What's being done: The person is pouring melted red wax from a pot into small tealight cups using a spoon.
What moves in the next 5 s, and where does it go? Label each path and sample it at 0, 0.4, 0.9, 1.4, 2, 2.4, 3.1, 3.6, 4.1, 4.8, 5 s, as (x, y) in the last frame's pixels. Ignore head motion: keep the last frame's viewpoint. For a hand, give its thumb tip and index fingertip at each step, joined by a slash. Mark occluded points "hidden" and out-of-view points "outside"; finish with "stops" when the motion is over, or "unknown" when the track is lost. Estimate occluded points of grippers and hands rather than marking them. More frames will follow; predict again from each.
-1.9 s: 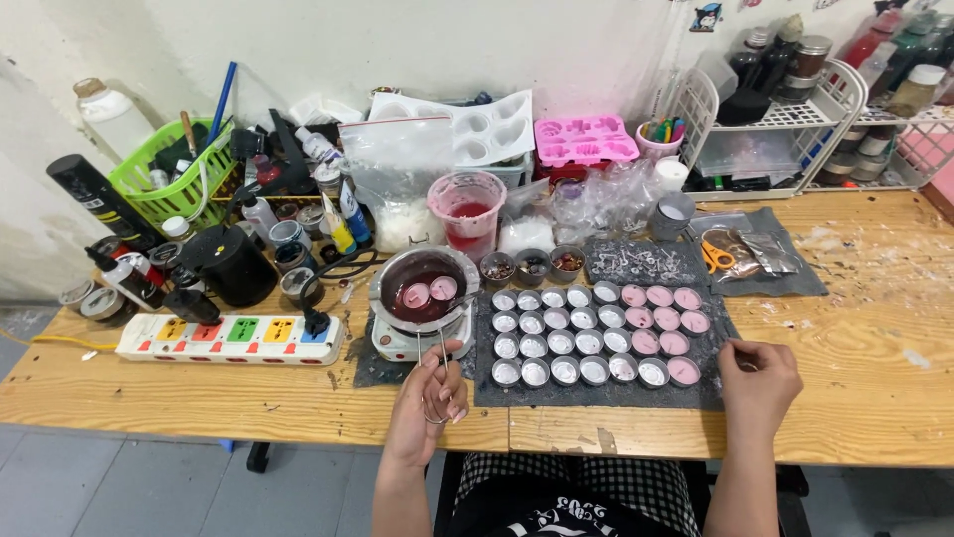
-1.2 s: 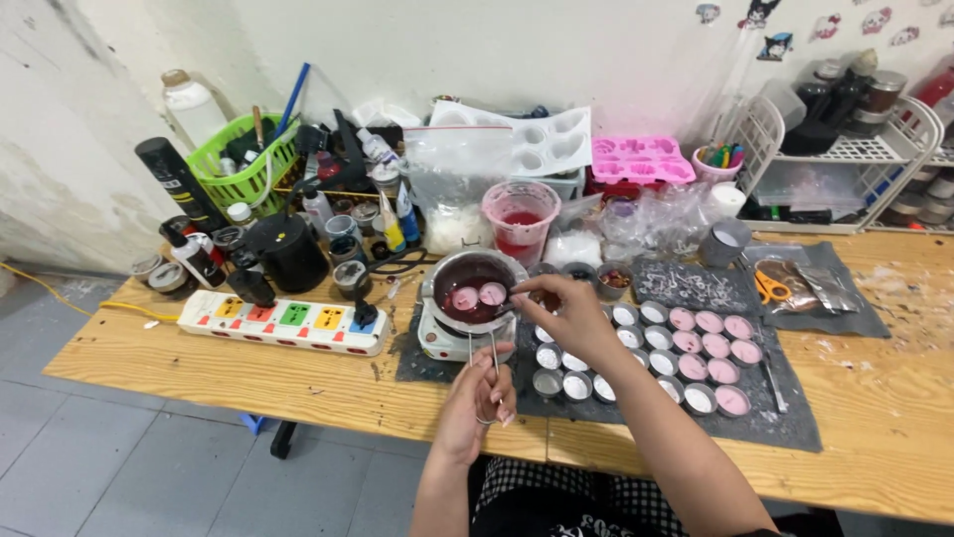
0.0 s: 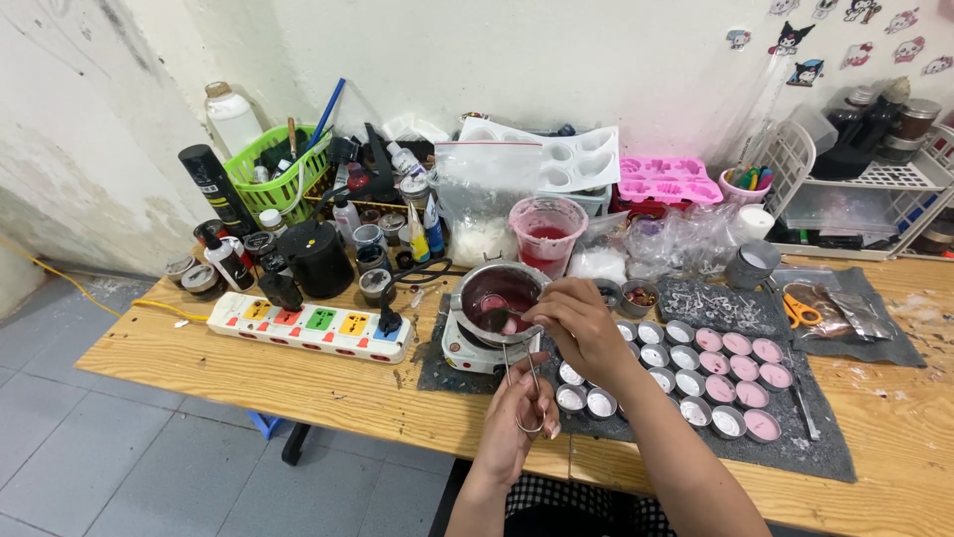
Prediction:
metal spoon: (501, 319) (526, 291) (531, 310) (525, 317) (527, 317) (526, 309) (527, 323) (536, 292) (530, 302) (531, 299) (535, 297)
right hand: (533, 320)/(531, 311) (536, 312)/(535, 299) (545, 316)/(550, 309) (544, 319)/(547, 319) (551, 316)/(551, 314) (539, 322)/(536, 309) (560, 321)/(559, 320) (549, 318)/(552, 307) (546, 314)/(546, 304) (553, 321)/(555, 314) (560, 314)/(558, 308)

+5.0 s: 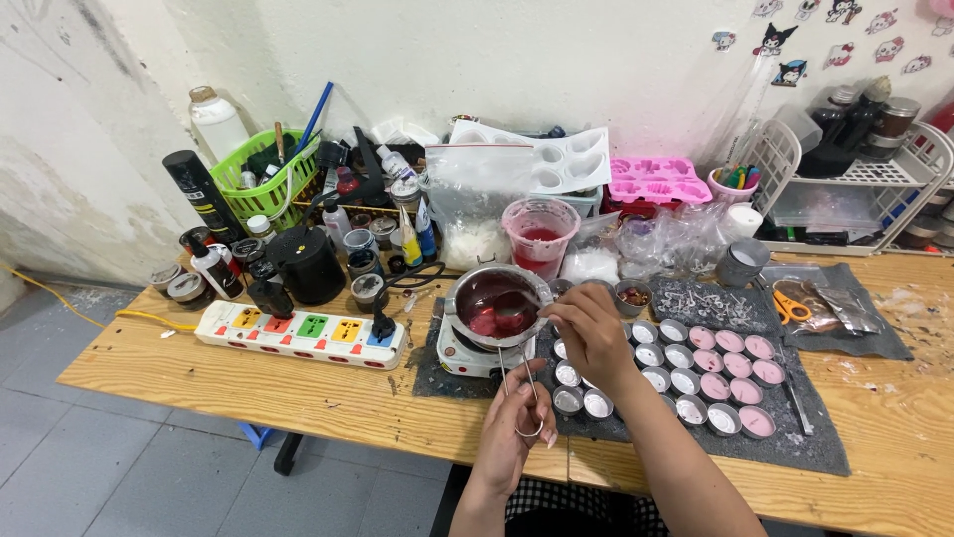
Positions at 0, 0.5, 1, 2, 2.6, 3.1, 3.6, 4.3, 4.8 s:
metal spoon: (526, 297) (520, 295) (517, 295) (513, 294) (508, 287) (517, 292) (507, 304) (515, 300) (517, 307)
right hand: (551, 314)/(549, 308) (538, 318)/(535, 308) (530, 320)/(528, 308) (532, 312)/(533, 305) (530, 308)/(526, 295) (567, 273)/(560, 275) (543, 306)/(539, 299) (538, 313)/(537, 305) (540, 326)/(533, 315)

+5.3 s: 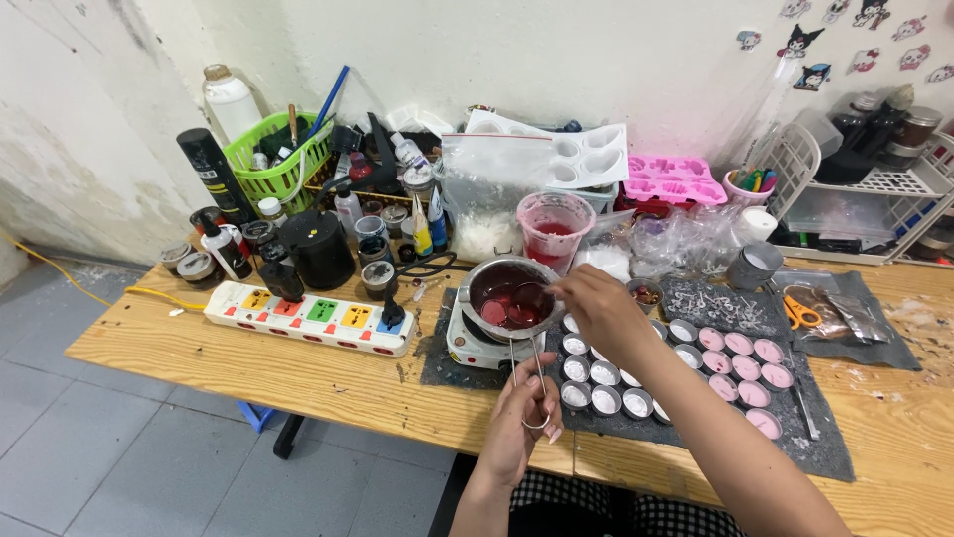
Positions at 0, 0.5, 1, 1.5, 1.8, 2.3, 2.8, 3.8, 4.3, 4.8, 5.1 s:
metal spoon: (531, 295) (541, 285) (534, 304) (525, 308) (529, 305) (544, 299) (542, 287) (544, 289) (550, 308) stops
metal tweezers: (805, 409) (805, 409) (805, 409) (805, 409) (805, 409) (805, 409) (805, 409) (805, 409) (808, 371) (810, 342) (636, 312)
metal tealight cup: (493, 312) (493, 312) (493, 312) (493, 312) (493, 312) (493, 312) (532, 308) hidden hidden hidden hidden
right hand: (554, 304)/(550, 297) (589, 312)/(586, 304) (557, 328)/(554, 314) (548, 316)/(548, 308) (571, 310)/(568, 301) (612, 299)/(603, 300) (582, 311)/(578, 298) (566, 305)/(557, 287) (793, 364)/(802, 360) (798, 368)/(815, 371) (647, 332)/(634, 305)

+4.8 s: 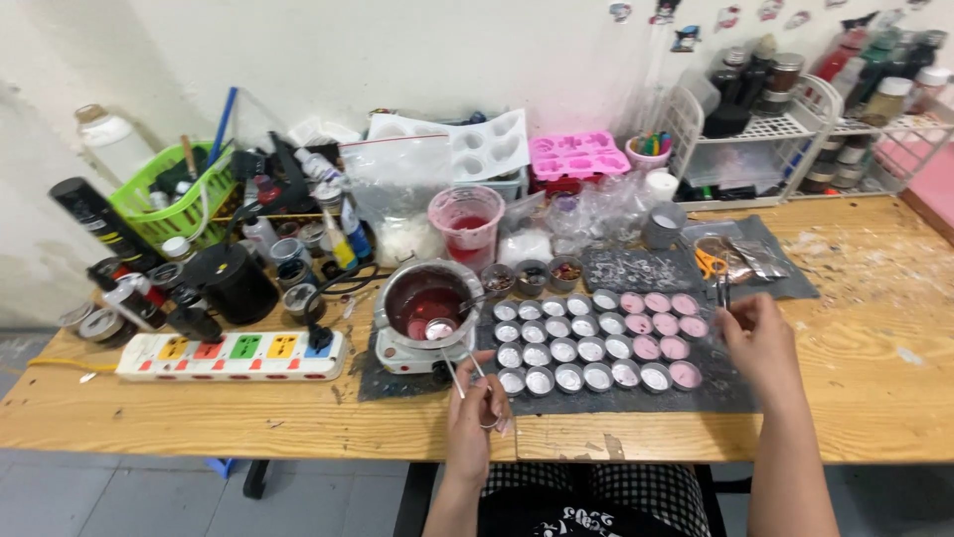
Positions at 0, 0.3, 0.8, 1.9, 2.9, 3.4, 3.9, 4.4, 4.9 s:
metal tweezers: (724, 292) (547, 294) (450, 313) (488, 318) (497, 319) (496, 319) (480, 284) (488, 280) (591, 252)
metal tealight cup: (440, 330) (440, 330) (441, 331) (463, 315) (464, 314) (462, 315) (462, 289) (464, 284) (548, 255)
right hand: (722, 317)/(738, 317) (573, 310)/(557, 286) (475, 311)/(481, 307) (515, 327)/(519, 322) (515, 327)/(519, 320) (514, 324)/(517, 320) (504, 282)/(520, 285) (512, 282)/(519, 280) (597, 254)/(605, 257)

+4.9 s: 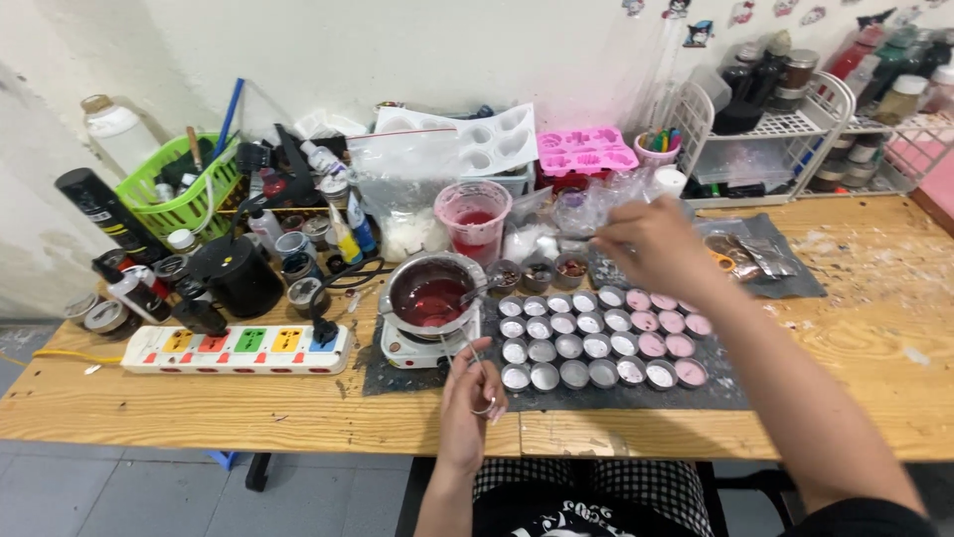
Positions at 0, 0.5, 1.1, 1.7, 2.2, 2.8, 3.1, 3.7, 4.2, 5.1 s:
metal tweezers: (592, 243) (722, 319) (734, 309) (775, 328) (701, 321) (700, 320) (697, 326) (769, 338) (713, 317) (697, 309)
metal tealight cup: (549, 246) (702, 333) (722, 344) (722, 344) (648, 321) (628, 326) stops
pink tealight candle: (651, 345) (651, 345) (651, 345) (651, 345) (651, 345) (651, 345) (653, 337) (717, 340) hidden hidden
right hand: (598, 245)/(606, 248) (753, 318)/(766, 327) (742, 320)/(758, 323) (766, 326)/(781, 305) (695, 319)/(702, 298) (703, 319)/(714, 305) (696, 324)/(703, 311) (762, 334)/(775, 322) (711, 316)/(720, 306) (690, 305)/(703, 296)

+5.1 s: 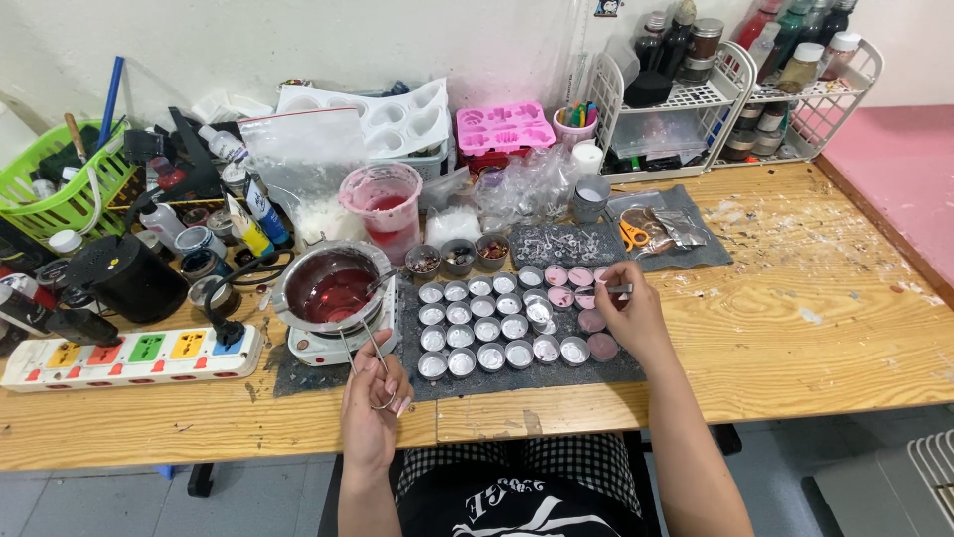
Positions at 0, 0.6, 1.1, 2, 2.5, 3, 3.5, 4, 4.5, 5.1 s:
metal tweezers: (602, 291) (601, 292) (679, 309) (583, 302) (591, 295) (605, 290) (604, 299) (604, 304) (584, 253) (676, 253)
metal tealight cup: (538, 312) (538, 312) (538, 312) (539, 313) (544, 310) (560, 284) (561, 298) stops
pink tealight candle: (560, 295) (560, 297) (629, 302) hidden hidden hidden hidden hidden (630, 344) (630, 344)
pink tealight candle: (556, 274) (556, 274) (556, 274) (556, 274) (556, 274) (556, 274) (556, 274) (556, 274) (555, 273) (627, 255)
right hand: (596, 287)/(608, 278) (595, 289)/(603, 277) (674, 306)/(683, 292) (575, 301)/(585, 291) (593, 292)/(602, 280) (598, 288)/(604, 279) (599, 296)/(610, 286) (596, 300)/(606, 293) (576, 255)/(580, 243) (674, 253)/(680, 244)

